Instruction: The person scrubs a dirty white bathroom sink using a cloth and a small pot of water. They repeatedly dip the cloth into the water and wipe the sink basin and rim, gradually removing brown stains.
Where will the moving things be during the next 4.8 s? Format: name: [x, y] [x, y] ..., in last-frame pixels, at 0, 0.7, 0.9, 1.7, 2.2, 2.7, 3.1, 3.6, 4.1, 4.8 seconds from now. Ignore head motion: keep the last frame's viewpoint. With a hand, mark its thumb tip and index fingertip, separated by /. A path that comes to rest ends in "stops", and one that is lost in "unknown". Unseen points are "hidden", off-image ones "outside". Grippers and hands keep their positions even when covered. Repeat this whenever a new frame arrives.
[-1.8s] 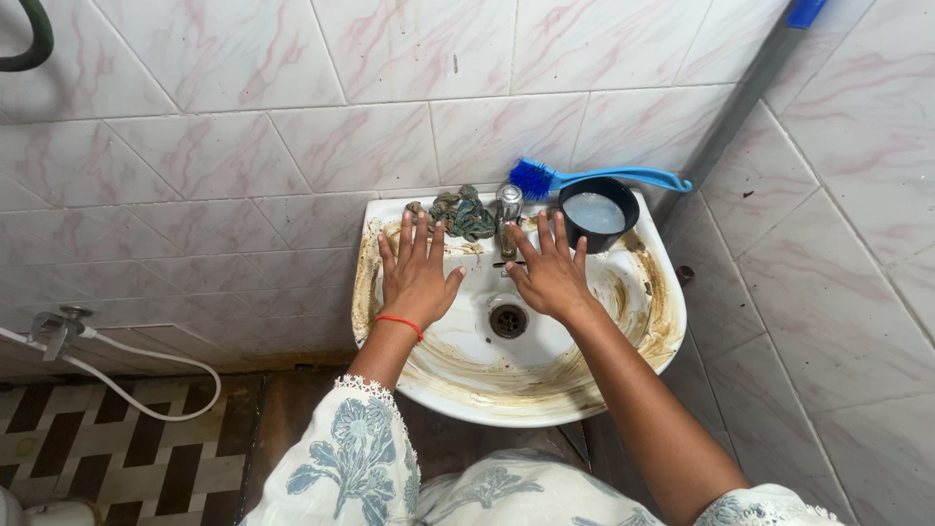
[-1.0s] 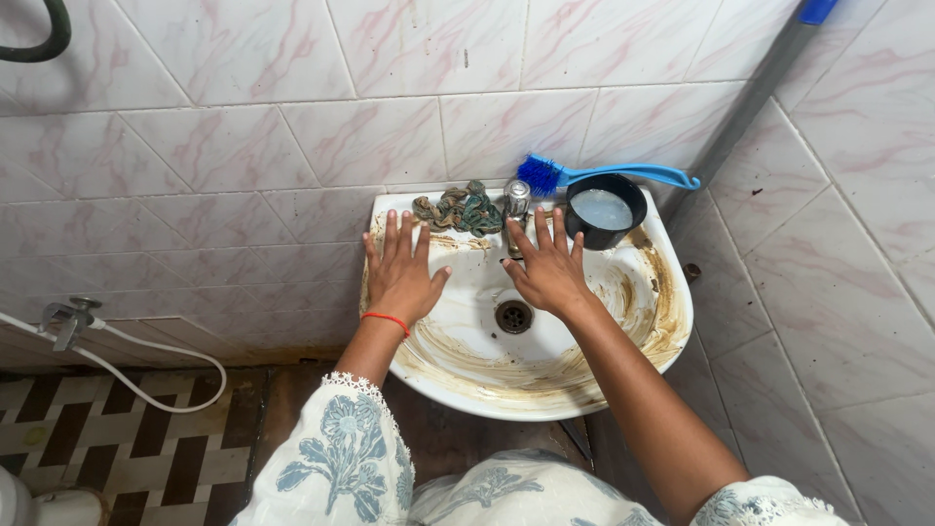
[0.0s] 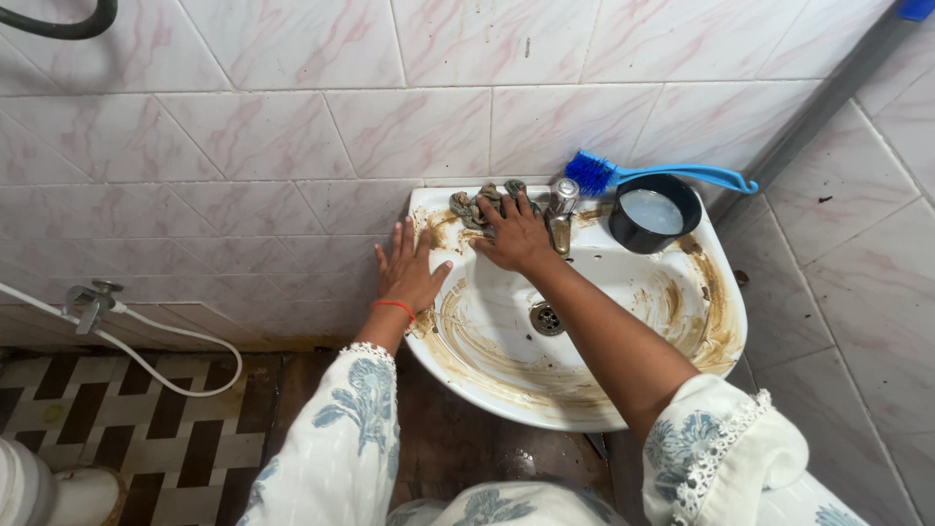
green patterned cloth: [482, 206] [532, 230] [637, 238] [646, 256] [610, 250] [494, 243] [498, 249] [487, 196] [487, 204] [488, 213]
small black pot: [654, 213] [654, 213] [654, 213] [663, 226] [617, 207] [499, 209] [496, 211] [485, 214] stops
left hand: [451, 261]/[426, 226] [452, 265]/[446, 232] [450, 264]/[443, 236] [452, 263]/[444, 233] [450, 263]/[443, 233] [452, 263]/[435, 220] stops
right hand: [471, 244]/[479, 195] [528, 223]/[538, 205] [636, 220]/[640, 194] [662, 272]/[650, 234] [631, 257]/[606, 222] [523, 249]/[495, 224] [520, 256]/[489, 224] [507, 190]/[497, 182] [494, 217]/[495, 215] [500, 196]/[484, 192]

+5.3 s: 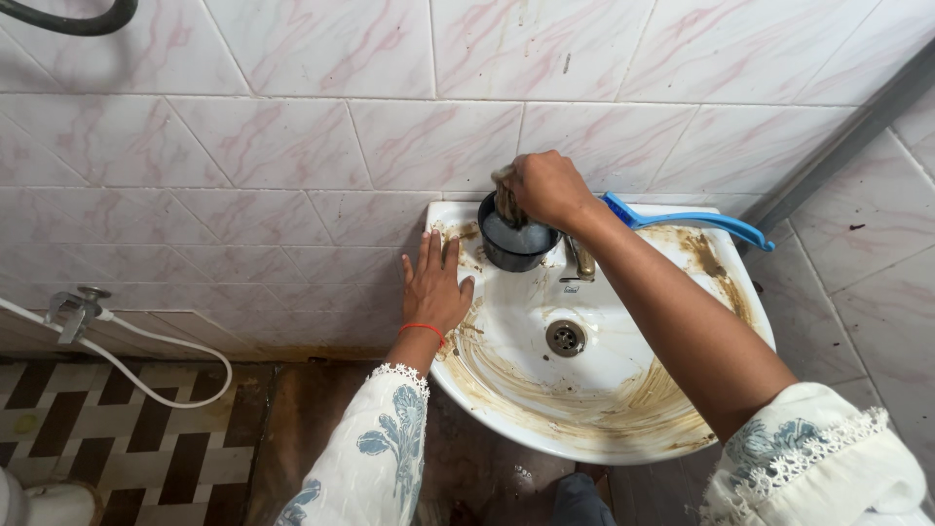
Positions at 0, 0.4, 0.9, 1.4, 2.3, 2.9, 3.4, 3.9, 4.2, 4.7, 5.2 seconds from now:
green patterned cloth: [508, 200] [494, 193] [445, 259] [450, 266] [456, 254] [446, 349] [453, 329] [482, 364] [479, 376] [459, 356] [507, 383]
left hand: [469, 279]/[452, 237] [462, 273]/[446, 229] [439, 272]/[428, 226] [466, 268]/[436, 225] [465, 270]/[444, 231] [468, 273]/[459, 234] [459, 267]/[464, 250] [464, 270]/[464, 260] [475, 290]/[463, 262] [467, 296]/[464, 262] [468, 290]/[464, 261]
right hand: [512, 174]/[516, 178] [486, 201]/[501, 192] [442, 278]/[433, 259] [439, 290]/[431, 273] [442, 275]/[439, 263] [462, 361]/[435, 355] [445, 341]/[433, 337] [474, 367]/[452, 361] [479, 372]/[458, 372] [463, 358]/[442, 354] [493, 390]/[472, 384]

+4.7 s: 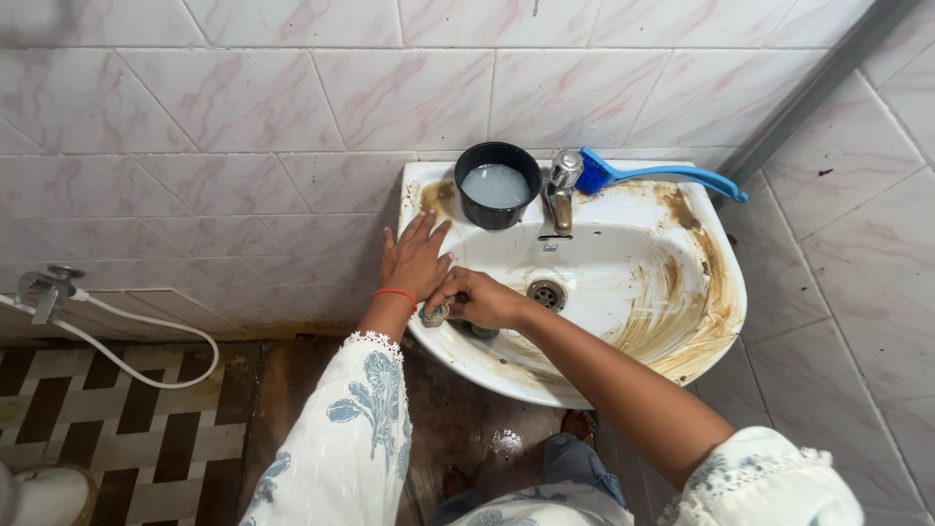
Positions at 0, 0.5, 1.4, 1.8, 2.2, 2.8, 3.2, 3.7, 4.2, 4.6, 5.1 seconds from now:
green patterned cloth: [446, 314] [494, 338] [456, 328] [535, 355] [505, 350] [493, 343] [508, 340] [421, 300] [426, 293] [442, 325] [484, 352]
left hand: [451, 256]/[446, 223] [451, 250]/[446, 221] [444, 254]/[448, 225] [445, 253]/[449, 225] [444, 251]/[449, 222] [446, 253]/[449, 223] [445, 253]/[449, 224] [422, 227]/[445, 233] [426, 223]/[443, 234] [443, 240]/[443, 231] [444, 250]/[446, 232]
right hand: [449, 316]/[428, 313] [480, 345]/[459, 341] [461, 337]/[442, 331] [531, 360]/[510, 364] [506, 358]/[489, 359] [498, 347]/[477, 346] [507, 348]/[483, 349] [432, 300]/[422, 291] [439, 289]/[427, 283] [449, 318]/[435, 324] [494, 353]/[471, 352]

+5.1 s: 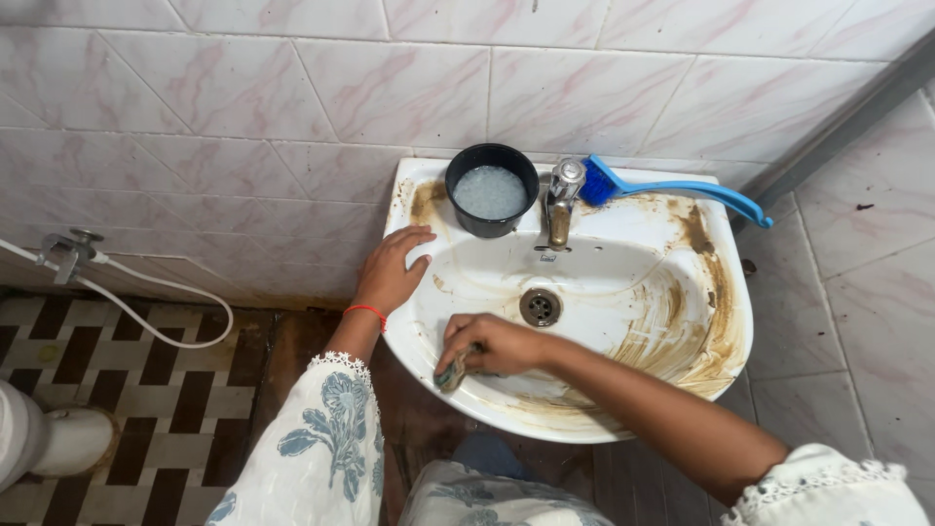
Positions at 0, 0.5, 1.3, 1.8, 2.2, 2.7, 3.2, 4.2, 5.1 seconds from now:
green patterned cloth: [453, 371] [469, 387] [451, 375] [470, 390] [410, 343] [424, 358] [479, 391] [491, 382] [613, 304]
left hand: [427, 258]/[432, 239] [425, 262]/[432, 245] [425, 260]/[432, 244] [424, 260]/[431, 246] [423, 257]/[432, 242] [425, 257]/[434, 242] [424, 257]/[430, 241] [424, 286]/[445, 231] [430, 293]/[444, 230]
right hand: [464, 373]/[439, 371] [483, 389]/[455, 390] [467, 375]/[439, 374] [477, 383]/[453, 386] [427, 340]/[401, 339] [438, 358]/[411, 357] [488, 393]/[464, 398] [501, 389]/[473, 390] [533, 317]/[533, 311]

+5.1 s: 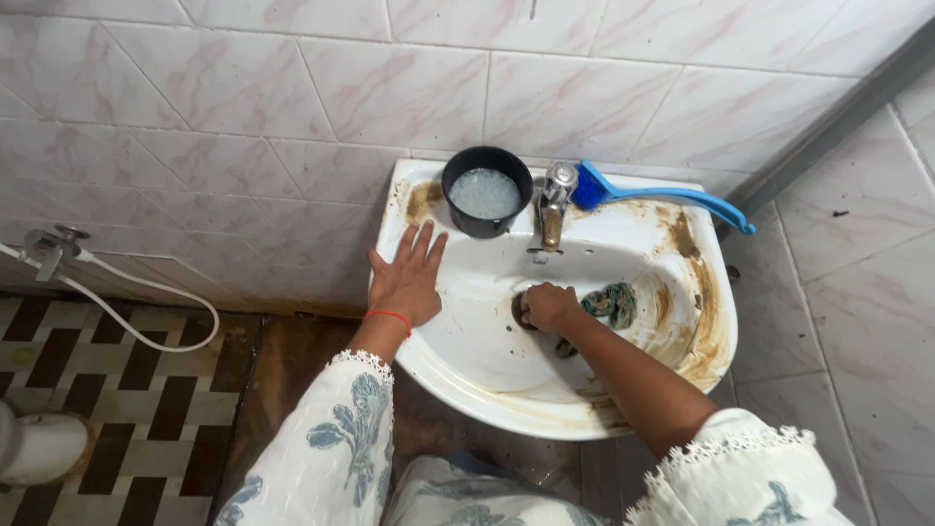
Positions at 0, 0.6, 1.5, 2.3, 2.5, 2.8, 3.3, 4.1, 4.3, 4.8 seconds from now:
green patterned cloth: [605, 307] [606, 306] [525, 346] [573, 308] [445, 327] [455, 302] [551, 352] [520, 349] [458, 321] [428, 289]
left hand: [427, 293]/[442, 232] [430, 293]/[442, 231] [431, 287]/[443, 235] [439, 286]/[442, 238] [439, 276]/[441, 238] [440, 277]/[442, 238] [443, 279]/[442, 238] [442, 274]/[450, 239] [439, 269]/[452, 232] [426, 256]/[424, 206]
right hand: [527, 319]/[527, 314] [526, 312]/[519, 308] [515, 386]/[505, 338] [538, 368]/[529, 339] [444, 345]/[438, 315] [451, 325]/[449, 291] [561, 370]/[535, 350] [513, 359]/[513, 341] [442, 305]/[454, 297] [419, 300]/[424, 272]

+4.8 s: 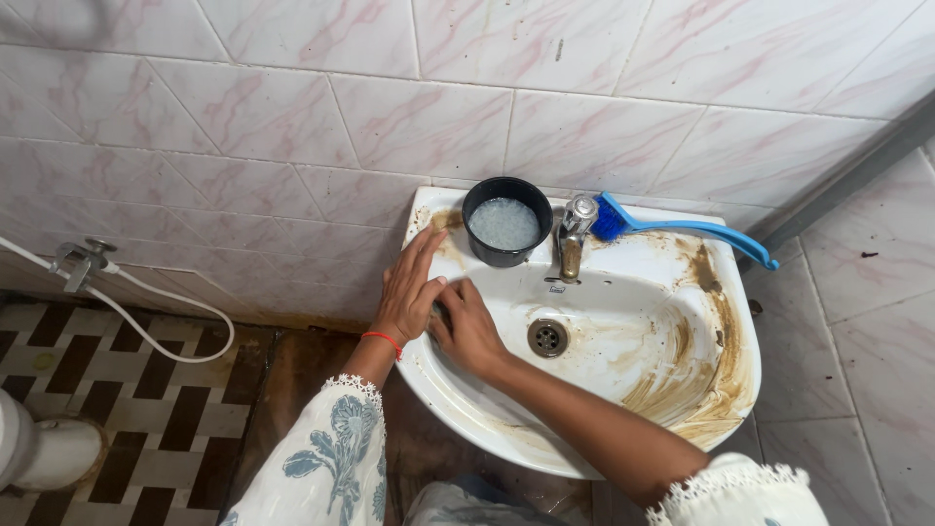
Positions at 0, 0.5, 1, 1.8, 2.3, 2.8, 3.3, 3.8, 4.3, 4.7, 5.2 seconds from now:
green patterned cloth: [441, 313] [434, 266] [431, 309] [423, 349] [558, 419] [444, 372] [610, 418] [464, 383] [592, 411] [478, 398] [591, 378]
left hand: [441, 280]/[440, 231] [435, 268]/[433, 225] [438, 272]/[457, 264] [460, 294]/[463, 276] [470, 316]/[461, 288] [469, 288]/[467, 275] [469, 306]/[459, 289] [470, 309]/[457, 292] [463, 315]/[457, 291] [459, 322]/[456, 291] [459, 327]/[459, 294]
right hand: [432, 323]/[438, 296] [431, 292]/[421, 275] [429, 327]/[422, 313] [435, 368]/[409, 356] [584, 441]/[555, 448] [450, 389]/[429, 374] [635, 439]/[611, 446] [476, 400]/[456, 390] [614, 439]/[588, 439] [475, 411]/[464, 390] [613, 397]/[596, 377]

